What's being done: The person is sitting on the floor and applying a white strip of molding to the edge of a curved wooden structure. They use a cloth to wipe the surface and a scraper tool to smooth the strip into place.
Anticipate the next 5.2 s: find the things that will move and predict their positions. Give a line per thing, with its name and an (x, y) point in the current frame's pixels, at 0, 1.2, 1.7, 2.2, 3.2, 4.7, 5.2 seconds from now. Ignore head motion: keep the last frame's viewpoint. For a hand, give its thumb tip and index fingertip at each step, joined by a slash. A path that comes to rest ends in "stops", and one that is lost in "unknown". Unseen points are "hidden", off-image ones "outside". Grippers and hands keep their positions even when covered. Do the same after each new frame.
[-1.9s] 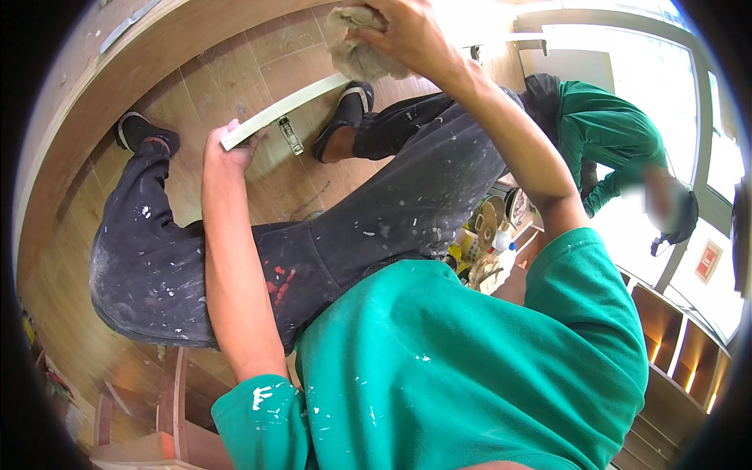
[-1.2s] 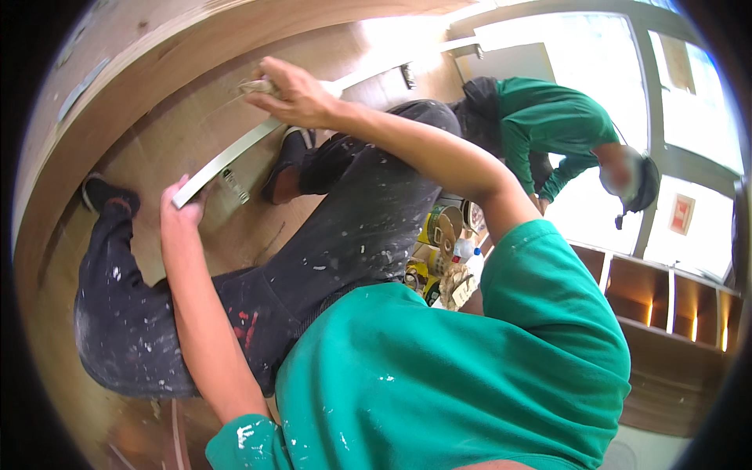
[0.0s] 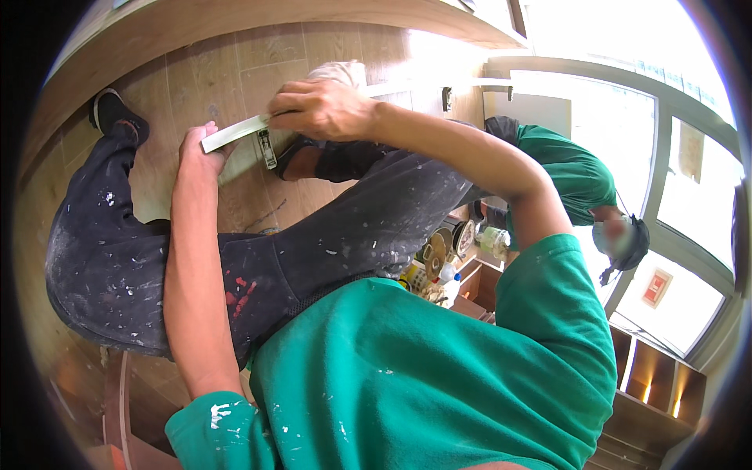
white cabinet door panel with hinges: (254, 125) (242, 124) (252, 121) (273, 113) (268, 117) (249, 124) (263, 114)
crumpled off-white rag: (337, 74) (327, 74) (333, 69) (346, 68) (345, 81) (327, 94) (365, 88)
right hand: (296, 129)/(276, 124) (283, 128)/(265, 124) (294, 126)/(271, 122) (307, 114)/(291, 108) (298, 124)/(283, 118) (282, 133)/(261, 120) (323, 123)/(296, 100)

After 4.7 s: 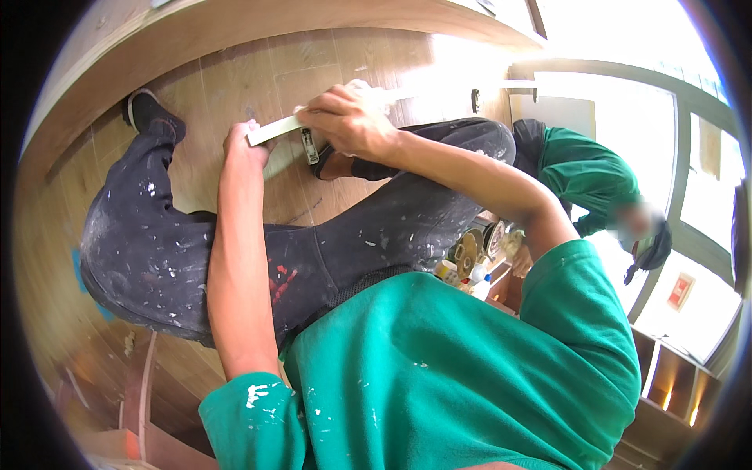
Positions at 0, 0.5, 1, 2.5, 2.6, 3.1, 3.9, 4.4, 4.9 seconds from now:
white cabinet door panel with hinges: (284, 125) (297, 115) (349, 99) (328, 112) (327, 112) (319, 117) (322, 112) (320, 112) (286, 120)
crumpled off-white rag: (364, 94) (396, 89) (308, 121) (450, 74) (449, 73) (439, 75) (449, 71) (449, 71) (402, 79)
left hand: (249, 121)/(249, 118) (234, 127)/(239, 126) (237, 125)/(246, 118) (221, 143)/(219, 137) stops
right hand: (321, 130)/(302, 118) (360, 122)/(334, 100) (252, 162)/(245, 153) (419, 105)/(408, 96) (414, 104)/(406, 95) (407, 108)/(402, 99) (423, 102)/(413, 92) (424, 99)/(415, 92) (372, 113)/(363, 105)

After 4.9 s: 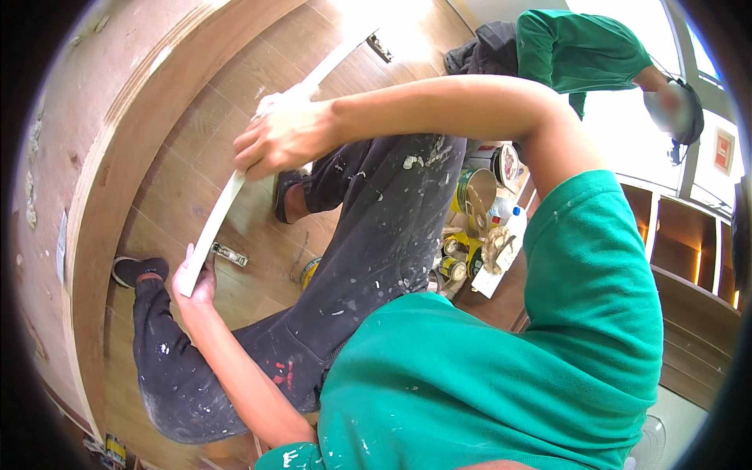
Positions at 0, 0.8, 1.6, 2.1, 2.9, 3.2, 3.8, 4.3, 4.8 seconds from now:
white cabinet door panel with hinges: (233, 188) (274, 118) (256, 129) (293, 88) (291, 99) (292, 102) (311, 101) (326, 103) (322, 86)
crumpled off-white rag: (282, 102) outside (211, 10) stops
left hand: (190, 254)/(191, 241) (186, 244)/(191, 236) (186, 235)/(194, 219) (187, 233)/(192, 217) (186, 235)/(200, 226) (197, 243)/(206, 240) (202, 232)/(213, 236) (212, 227)/(227, 232) (182, 232)/(197, 236)
right hand: (272, 169)/(257, 171) outside (286, 156)/(269, 103) (232, 263)/(187, 252) outside/(403, 16) (362, 13)/(374, 30) (385, 7)/(387, 20) (401, 29)/(399, 34) (435, 4)/(430, 9)

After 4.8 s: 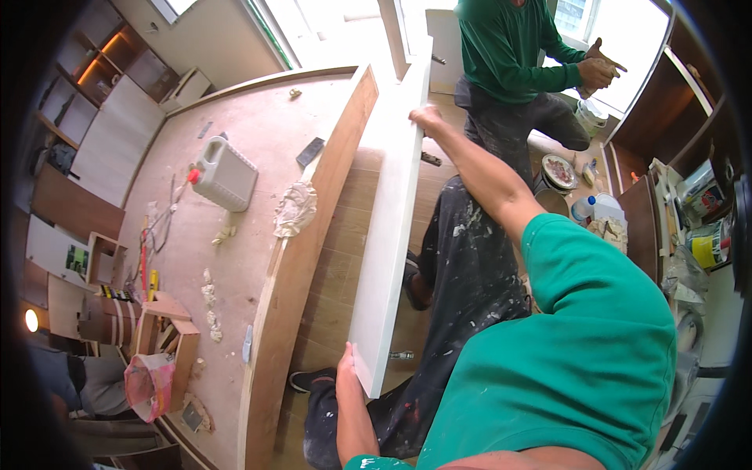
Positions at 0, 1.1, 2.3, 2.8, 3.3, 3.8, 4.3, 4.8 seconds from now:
white cabinet door panel with hinges: (391, 211) (236, 229) (374, 232) (381, 227) (383, 234) (383, 244) (379, 248) (379, 256)
left hand: (345, 337)/(359, 341) (267, 451)/(262, 448) (288, 420)/(291, 421) (288, 409)/(292, 411) (289, 416)/(296, 418) (286, 420)/(297, 421) (286, 428)/(299, 429) (300, 423)/(303, 408)
right hand: (409, 115)/(412, 118) outside/(311, 10) (420, 167)/(387, 175) (424, 178)/(396, 186) (423, 199)/(400, 207) (424, 212)/(404, 220) (412, 190)/(396, 196) (406, 199)/(415, 187)

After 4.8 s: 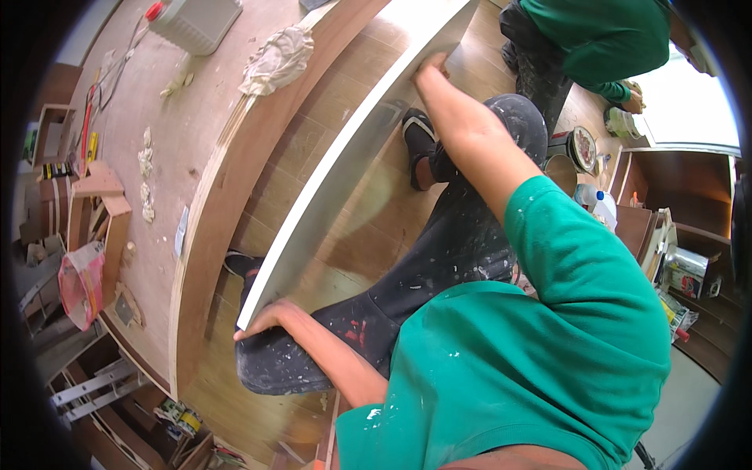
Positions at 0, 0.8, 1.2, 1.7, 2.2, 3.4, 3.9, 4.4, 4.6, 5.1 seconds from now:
white cabinet door panel with hinges: (358, 147) (346, 172) (348, 162) (337, 182) (387, 91) (358, 148) (360, 150) (381, 117) (370, 126) (391, 96)
crumpled off-white rag: (277, 61) (277, 61) (277, 61) (277, 61) (277, 61) (379, 63) (409, 99) (350, 146) (400, 72) (459, 7)
left hand: (234, 335)/(236, 310) (251, 323)/(251, 283) (246, 317)/(250, 274) (248, 319)/(258, 301) (308, 203)/(288, 205) (331, 208)/(313, 208) (333, 208)/(315, 209) (333, 208)/(316, 209) (328, 215)/(310, 218) (325, 224)/(308, 229)
right hand: (407, 90)/(420, 82) (336, 100)/(351, 89) (333, 100)/(354, 90) (355, 162)/(347, 149) (328, 165)/(321, 145) (423, 64)/(410, 60) (417, 79)/(411, 65) (374, 168)/(356, 138) (414, 90)/(401, 67) (455, 13)/(451, 1)

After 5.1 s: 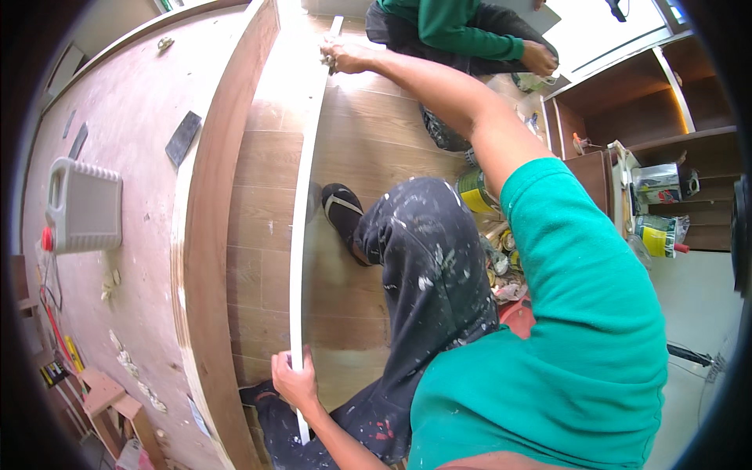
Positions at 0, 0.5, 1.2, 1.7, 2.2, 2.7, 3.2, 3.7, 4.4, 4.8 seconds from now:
white cabinet door panel with hinges: (303, 194) (318, 179) (309, 174) (311, 173) (318, 173) stops
crumpled off-white rag: (329, 56) (395, 13) (340, 47) (348, 70) (361, 45) (368, 39) (365, 40) (354, 51) (334, 67) (336, 68)
right hand: (328, 65)/(319, 53) (416, 17)/(417, 17) (333, 45)/(339, 36) (336, 46)/(335, 41) (367, 35)/(364, 37) (372, 27)/(370, 29) (369, 26)/(365, 29) (357, 34)/(352, 31) (337, 67)/(330, 64) (343, 69)/(333, 62)

